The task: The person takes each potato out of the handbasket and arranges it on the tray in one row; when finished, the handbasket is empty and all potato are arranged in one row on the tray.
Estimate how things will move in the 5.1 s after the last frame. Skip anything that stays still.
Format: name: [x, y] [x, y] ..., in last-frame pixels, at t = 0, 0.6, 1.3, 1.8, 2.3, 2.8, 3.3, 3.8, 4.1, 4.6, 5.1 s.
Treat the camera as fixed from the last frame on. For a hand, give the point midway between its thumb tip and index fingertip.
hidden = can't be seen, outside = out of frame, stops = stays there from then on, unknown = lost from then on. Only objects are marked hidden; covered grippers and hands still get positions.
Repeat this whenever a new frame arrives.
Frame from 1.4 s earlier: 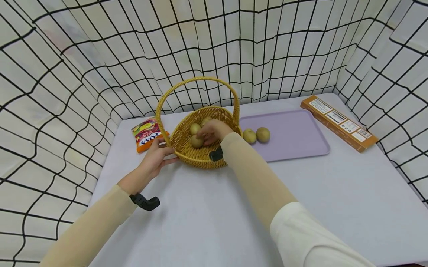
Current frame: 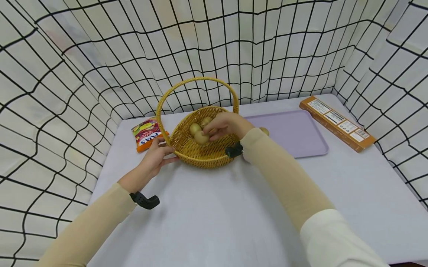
yellow-brown potato: [201, 137] [209, 139] [235, 136] [249, 134] [269, 131] [278, 131] [276, 131] [274, 133] [276, 133] stops
right hand: [197, 134] [204, 137] [230, 133] [245, 129] [263, 128] [272, 127] [270, 129] [270, 132] [271, 132] [273, 134] [276, 128]

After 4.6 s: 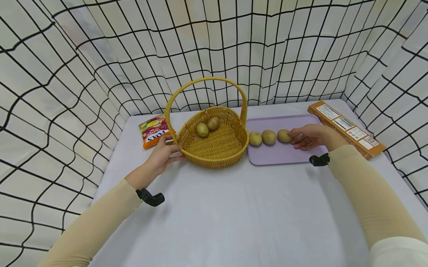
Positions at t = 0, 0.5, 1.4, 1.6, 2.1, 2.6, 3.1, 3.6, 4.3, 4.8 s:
right hand: [280, 137] [284, 131] [255, 120] [244, 120] [216, 117] [205, 114] [208, 111] [210, 113] [211, 116] [208, 120]

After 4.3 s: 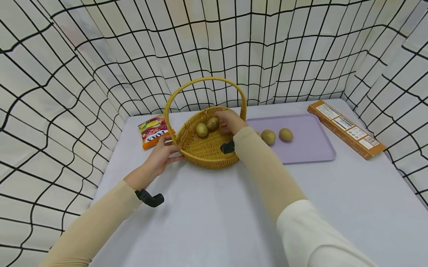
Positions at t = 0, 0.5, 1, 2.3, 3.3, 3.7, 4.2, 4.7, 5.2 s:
yellow-brown potato: [213, 124] [212, 124] [212, 126] [211, 129] [210, 133] [211, 135] [215, 136] [225, 134] [238, 132]
right hand: [210, 116] [207, 120] [207, 121] [202, 123] [200, 127] [201, 129] [205, 130] [214, 129] [227, 127]

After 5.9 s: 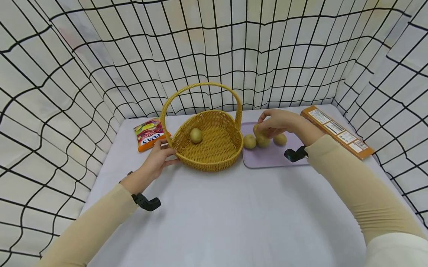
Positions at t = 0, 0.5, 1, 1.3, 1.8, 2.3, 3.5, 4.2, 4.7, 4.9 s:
yellow-brown potato: [260, 131] [279, 132] [288, 132] [289, 133] [287, 139] stops
right hand: [249, 127] [267, 127] [276, 128] [277, 129] [275, 134] [274, 136] [267, 123] [235, 126] [217, 131] [212, 129]

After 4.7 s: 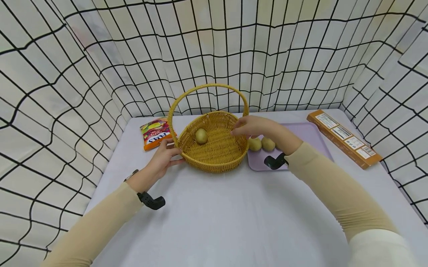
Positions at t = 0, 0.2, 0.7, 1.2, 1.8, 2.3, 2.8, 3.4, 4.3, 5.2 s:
yellow-brown potato: [201, 136] [201, 136] [201, 136] [201, 136] [201, 136] [201, 136] [197, 136] [196, 138] [192, 152] [195, 148]
right hand: [224, 132] [219, 130] [213, 128] [209, 127] [204, 124] [202, 127] [195, 129] [190, 133] [182, 150] [186, 144]

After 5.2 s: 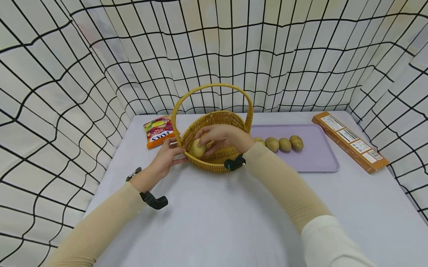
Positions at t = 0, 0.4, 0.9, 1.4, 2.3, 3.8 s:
yellow-brown potato: [198, 148] [206, 144] [220, 142] [239, 142] [286, 135] [309, 142]
right hand: [189, 143] [195, 139] [210, 138] [229, 138] [274, 131] [296, 135]

